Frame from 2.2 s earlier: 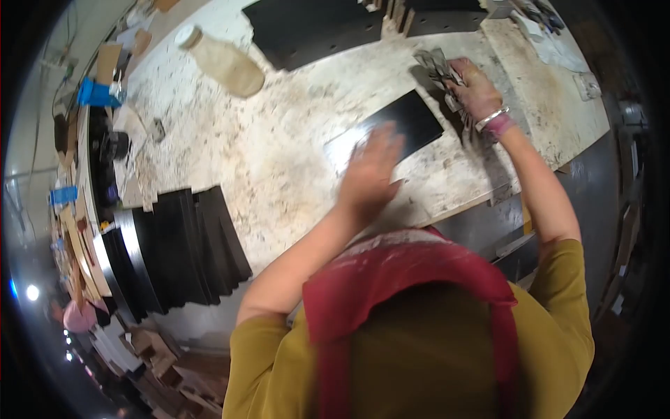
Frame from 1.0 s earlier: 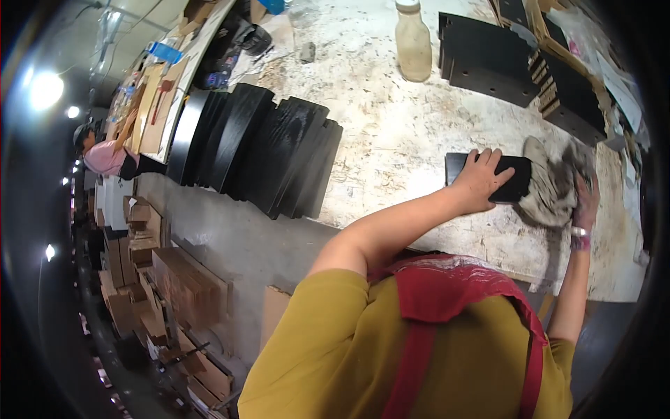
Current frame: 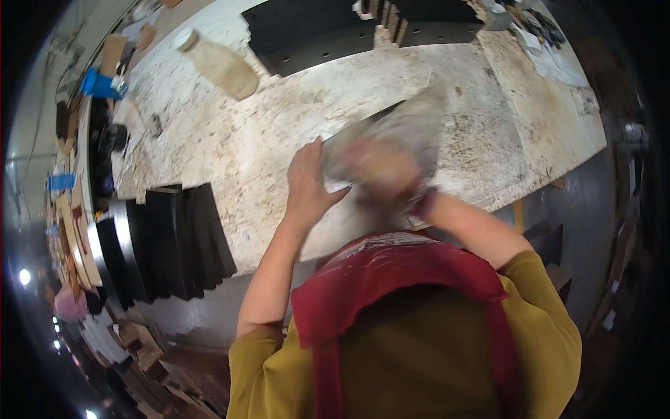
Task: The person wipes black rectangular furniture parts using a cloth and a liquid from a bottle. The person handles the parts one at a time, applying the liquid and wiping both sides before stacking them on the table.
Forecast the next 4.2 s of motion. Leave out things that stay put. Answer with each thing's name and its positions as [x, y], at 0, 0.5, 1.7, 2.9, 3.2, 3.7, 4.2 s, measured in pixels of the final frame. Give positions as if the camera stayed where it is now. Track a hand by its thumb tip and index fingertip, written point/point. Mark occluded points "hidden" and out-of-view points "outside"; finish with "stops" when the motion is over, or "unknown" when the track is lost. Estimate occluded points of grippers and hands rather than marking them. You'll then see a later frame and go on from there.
grey wiping cloth: [396, 134] [422, 116] [389, 134] [472, 123] [473, 123] [465, 119] [474, 127]
black rectangular panel with holes: [368, 136] [366, 158] [357, 149] [360, 152] [361, 147] [275, 180] [168, 249]
left hand: [343, 190]/[320, 140] [339, 194]/[313, 146] [328, 174]/[325, 173] [293, 154]/[284, 164] [360, 140]/[345, 123] [307, 189]/[271, 152] [216, 186]/[194, 162]
right hand: [365, 171]/[351, 162] [368, 143]/[365, 132] [350, 142]/[336, 134] [435, 125]/[437, 107] [434, 124]/[438, 104] [438, 119]/[437, 99] [436, 126]/[438, 103]

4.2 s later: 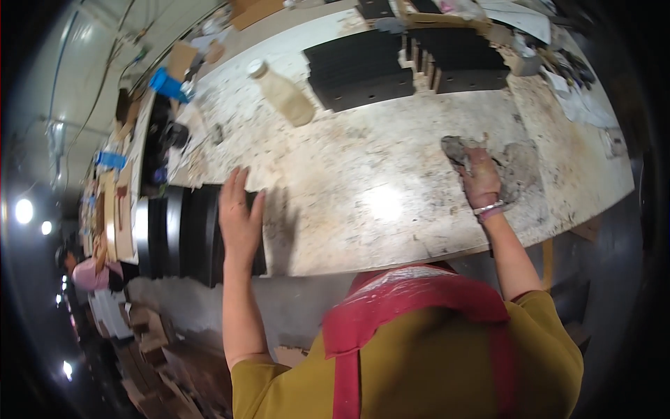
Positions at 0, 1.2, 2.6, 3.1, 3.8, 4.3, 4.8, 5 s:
grey wiping cloth: [497, 171] [423, 157] [471, 188] [470, 197] [461, 205] [444, 178] [492, 153] [403, 131]
translucent bottle with white cap: [285, 96] [285, 96] [299, 89] [426, 182] [408, 174] [342, 101] [274, 101] [274, 101]
left hand: [262, 194]/[247, 170] [381, 212]/[359, 169] [313, 107]/[280, 88] [400, 192]/[419, 159] [393, 181]/[427, 161] [338, 133]/[322, 100] [327, 147]/[280, 121] [373, 210]/[354, 165]
right hand: [463, 169]/[466, 148] [379, 168]/[375, 153] [484, 188]/[498, 167] [501, 192]/[481, 169] [496, 203]/[478, 186] [482, 183]/[462, 170] [525, 158]/[511, 142] [393, 168]/[385, 152]

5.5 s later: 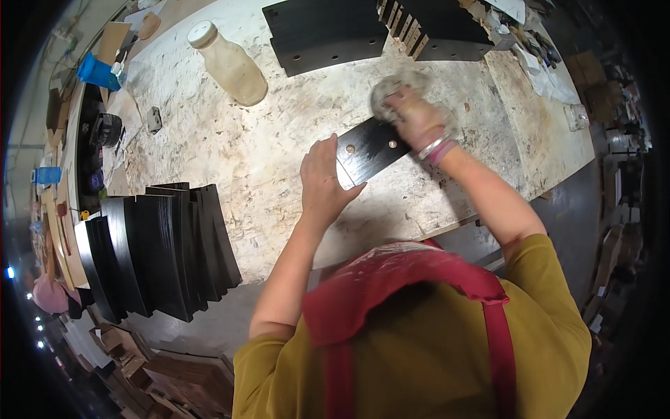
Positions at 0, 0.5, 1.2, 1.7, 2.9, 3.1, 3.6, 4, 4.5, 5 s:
grey wiping cloth: [404, 98] [385, 124] [364, 127] [366, 125] [436, 87] [408, 105] [452, 92] [445, 96] [412, 138] [372, 125]
black rectangular panel with holes: [375, 147] [383, 143] [382, 143] [390, 141] [385, 146] stops
right hand: [393, 109]/[386, 105] [380, 139]/[368, 127] [353, 154]/[347, 149] [364, 149]/[351, 131] [397, 110]/[398, 111] [388, 121]/[384, 113] [435, 102]/[435, 92] [420, 107]/[421, 97] [389, 162]/[385, 154] [366, 134]/[362, 125]

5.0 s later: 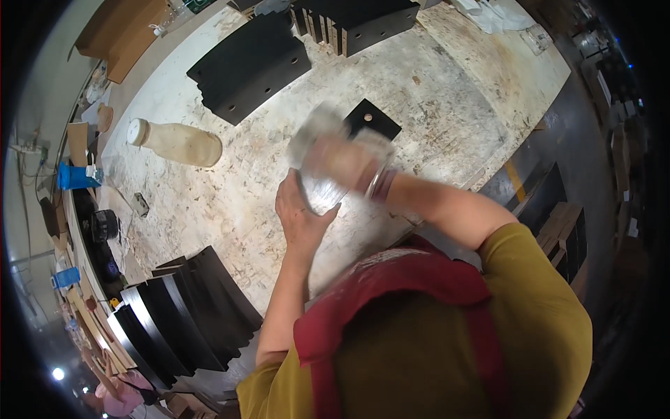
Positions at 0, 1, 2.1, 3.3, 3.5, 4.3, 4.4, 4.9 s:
grey wiping cloth: [330, 138] [331, 144] [325, 144] [482, 123] [472, 114] [362, 126] [376, 92] [436, 92]
black rectangular panel with holes: [347, 156] [351, 148] [352, 149] [383, 122] [362, 134] [361, 142] [363, 144] [350, 161]
left hand: [334, 205]/[289, 169] [334, 198]/[288, 158] [330, 195]/[285, 162] [378, 177]/[375, 141] [357, 189]/[329, 145] [348, 185]/[317, 144] [348, 190]/[318, 149] [289, 166]/[320, 204]
right hand: [327, 149]/[320, 142] [323, 164]/[320, 160] [310, 169]/[300, 162] [513, 124]/[502, 112] [499, 110]/[485, 98] [354, 142]/[350, 136] [368, 109]/[370, 102] [434, 76]/[431, 64]

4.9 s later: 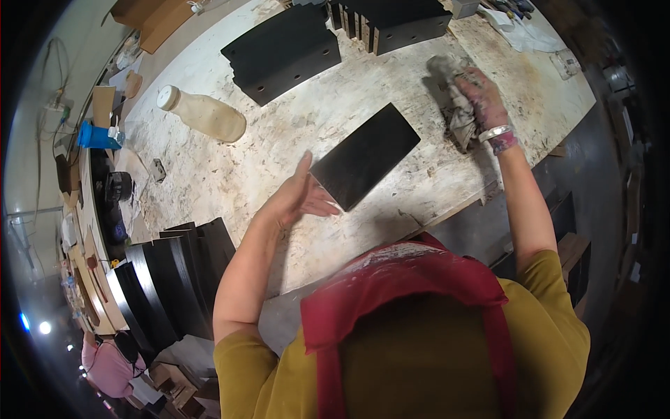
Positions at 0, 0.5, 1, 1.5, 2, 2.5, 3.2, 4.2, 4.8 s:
grey wiping cloth: [456, 100] [385, 118] [421, 100] [432, 107] [344, 161] [443, 93] [446, 92] [442, 97] [426, 94]
black rectangular panel with holes: [365, 155] [362, 158] [365, 154] [367, 156] [369, 156] [360, 155] [181, 295] [177, 291] [177, 291]
black rectangular panel with holes: hidden hidden hidden hidden hidden hidden hidden [293, 68] [365, 172]
left hand: [307, 152]/[332, 193] [349, 204]/[321, 163] [350, 202]/[323, 160] [348, 204]/[319, 163] [349, 203]/[314, 160] [380, 175]/[357, 137] [219, 247]/[184, 234] [274, 93]/[256, 95] [333, 203]/[291, 161]
right hand: [456, 83]/[454, 72] [379, 137]/[376, 127] [415, 110]/[410, 100] [424, 123]/[420, 105] [345, 182]/[339, 177] [440, 104]/[442, 91] [447, 102]/[448, 90] [440, 115]/[442, 101] [427, 91]/[430, 73]

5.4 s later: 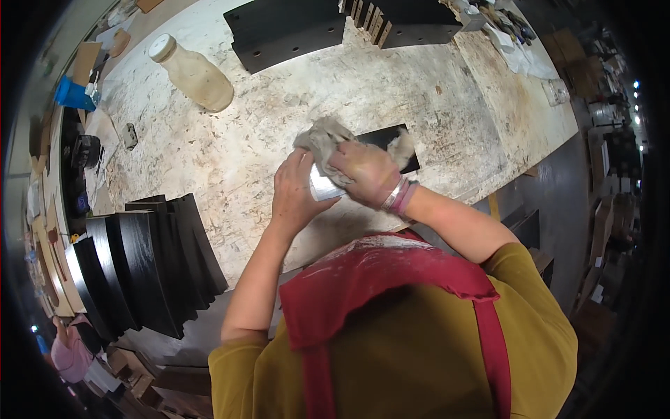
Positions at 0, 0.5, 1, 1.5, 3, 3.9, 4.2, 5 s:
grey wiping cloth: [340, 145] [425, 107] [401, 110] [416, 101] [398, 155] [464, 132] [394, 119] [427, 121]
translucent bottle with white cap: [196, 76] [196, 76] [196, 76] [196, 76] [323, 108] [197, 96] stops
left hand: [332, 196]/[312, 149] [334, 197]/[314, 146] [335, 197]/[312, 150] [338, 195]/[316, 145] [308, 124]/[353, 91] [214, 102]/[168, 100] [352, 183]/[336, 139] [361, 120]/[355, 110]
right hand: [354, 155]/[351, 148] [428, 121]/[430, 108] [401, 130]/[395, 108] [419, 105]/[418, 91] [429, 152]/[405, 142] [494, 142]/[481, 125] [390, 139]/[385, 123] [405, 144]/[414, 123]

